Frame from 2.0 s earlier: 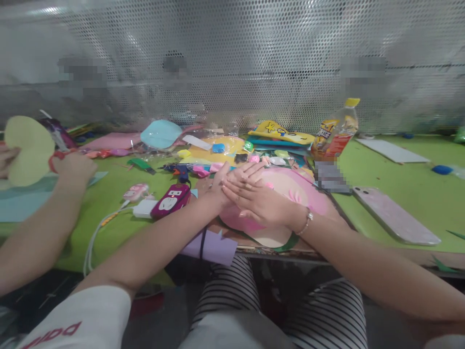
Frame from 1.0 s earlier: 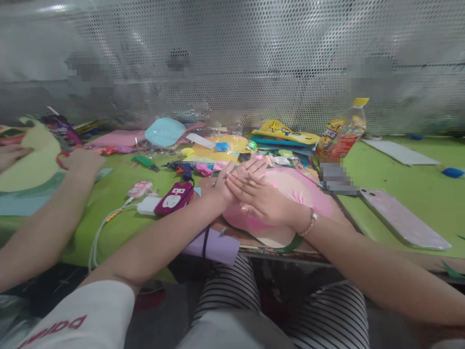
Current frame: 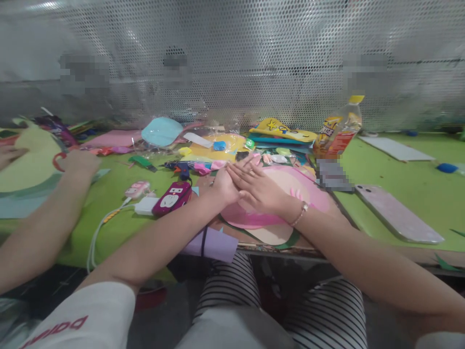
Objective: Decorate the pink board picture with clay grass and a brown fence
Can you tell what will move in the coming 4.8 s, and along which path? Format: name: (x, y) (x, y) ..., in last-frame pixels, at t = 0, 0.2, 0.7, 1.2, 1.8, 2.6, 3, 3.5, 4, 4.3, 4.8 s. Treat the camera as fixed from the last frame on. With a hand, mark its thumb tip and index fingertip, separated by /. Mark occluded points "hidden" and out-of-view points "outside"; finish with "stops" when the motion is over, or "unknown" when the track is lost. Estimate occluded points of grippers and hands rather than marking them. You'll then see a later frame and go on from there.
thin brown clay strip: hidden hidden (248, 176) (247, 175) (236, 197) (235, 199) stops
left hand: (237, 161)/(253, 153) (233, 158)/(254, 153) (241, 157)/(266, 167) (242, 158)/(268, 171) (223, 141)/(239, 158) (225, 142)/(242, 158) stops
right hand: (239, 191)/(229, 167) (244, 180)/(234, 163) (251, 168)/(250, 171) (249, 171)/(250, 173) (235, 192)/(236, 193) (236, 193)/(231, 197) (241, 195)/(230, 200) stops

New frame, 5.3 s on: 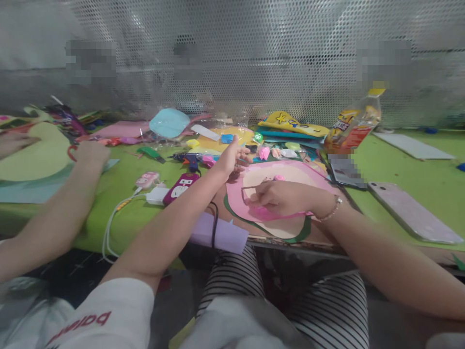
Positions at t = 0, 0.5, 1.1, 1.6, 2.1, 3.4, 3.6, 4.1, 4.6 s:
left hand: (235, 134)/(251, 152) (248, 173)/(243, 184) (249, 194)/(230, 194) (250, 178)/(233, 190) (250, 183)/(232, 190) (249, 179)/(235, 186) stops

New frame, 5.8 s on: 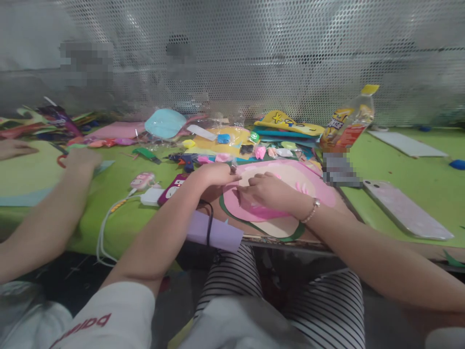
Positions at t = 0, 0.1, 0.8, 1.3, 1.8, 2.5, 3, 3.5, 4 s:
left hand: (242, 179)/(228, 188) (242, 181)/(227, 188) (234, 191)/(220, 191) (234, 193)/(219, 192) (237, 193)/(217, 192) (241, 194)/(219, 194) stops
right hand: (249, 194)/(240, 191) (247, 196)/(241, 195) (249, 190)/(240, 189) (249, 200)/(239, 203) (247, 195)/(245, 197) (248, 201)/(245, 203) (250, 205)/(242, 211) (250, 206)/(245, 213) (250, 209)/(237, 215)

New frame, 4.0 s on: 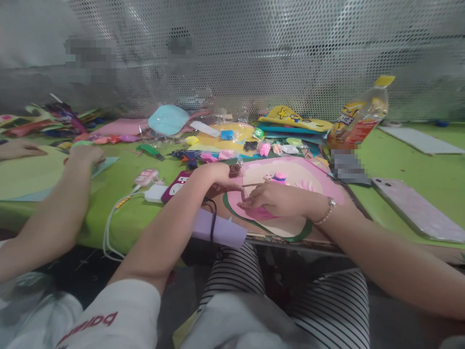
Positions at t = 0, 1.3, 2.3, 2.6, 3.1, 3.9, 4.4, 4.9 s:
left hand: (245, 192)/(226, 189) (245, 192)/(223, 191) (243, 191)/(222, 191) (243, 189)/(222, 189) (238, 192)/(219, 190) (236, 164)/(230, 157) (239, 189)/(235, 159) (239, 187)/(234, 174)
right hand: (255, 207)/(242, 212) (257, 202)/(248, 209) (255, 196)/(248, 200) (255, 196)/(251, 200) (251, 196)/(239, 192) (253, 193)/(243, 190) (256, 200)/(250, 201) (251, 191)/(245, 190)

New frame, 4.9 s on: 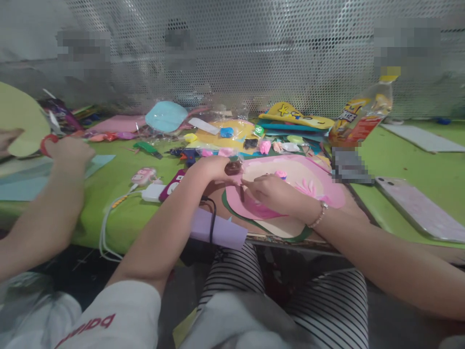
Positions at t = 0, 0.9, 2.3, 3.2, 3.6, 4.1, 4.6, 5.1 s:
brown clay lump in clear plastic wrap: (233, 168) (244, 152) (262, 170) (256, 164) (254, 156) (254, 164) (242, 150) hidden
small piece of brown clay: hidden hidden hidden hidden (274, 150) (267, 168) (281, 149) (266, 152)
left hand: (238, 186)/(233, 172) (244, 160)/(242, 154) (257, 182)/(255, 177) (266, 176)/(259, 172) (262, 166)/(254, 163) (262, 174)/(255, 171) (250, 155)/(243, 156) (244, 161)/(243, 155)
right hand: (251, 190)/(245, 189) (264, 170)/(248, 165) (262, 173)/(259, 174) (266, 164)/(265, 168) (273, 150)/(267, 148) (262, 172)/(264, 177) (282, 138)/(280, 148) (271, 151)/(263, 146)

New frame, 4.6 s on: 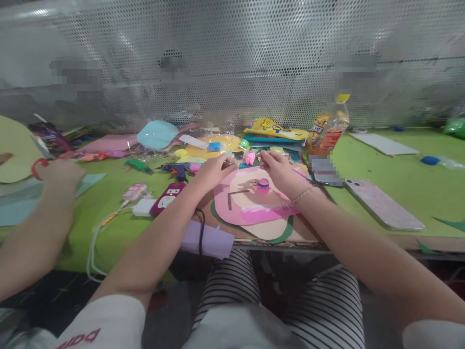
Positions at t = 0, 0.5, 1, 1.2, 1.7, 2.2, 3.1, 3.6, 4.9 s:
small piece of brown clay: (262, 160) (249, 163) (239, 169) hidden hidden hidden hidden hidden hidden
left hand: (236, 167)/(230, 168) (231, 172)/(230, 167) (232, 155)/(249, 168) (226, 153)/(252, 158) (209, 146)/(242, 150) (214, 148)/(245, 153) (218, 147)/(250, 151) stops
right hand: (261, 151)/(261, 159) (253, 162)/(246, 158) (245, 170)/(237, 173) (243, 175)/(230, 171) (238, 191)/(226, 175) (231, 201)/(221, 174) (231, 204)/(219, 177) (233, 201)/(221, 175) (239, 195)/(226, 172)

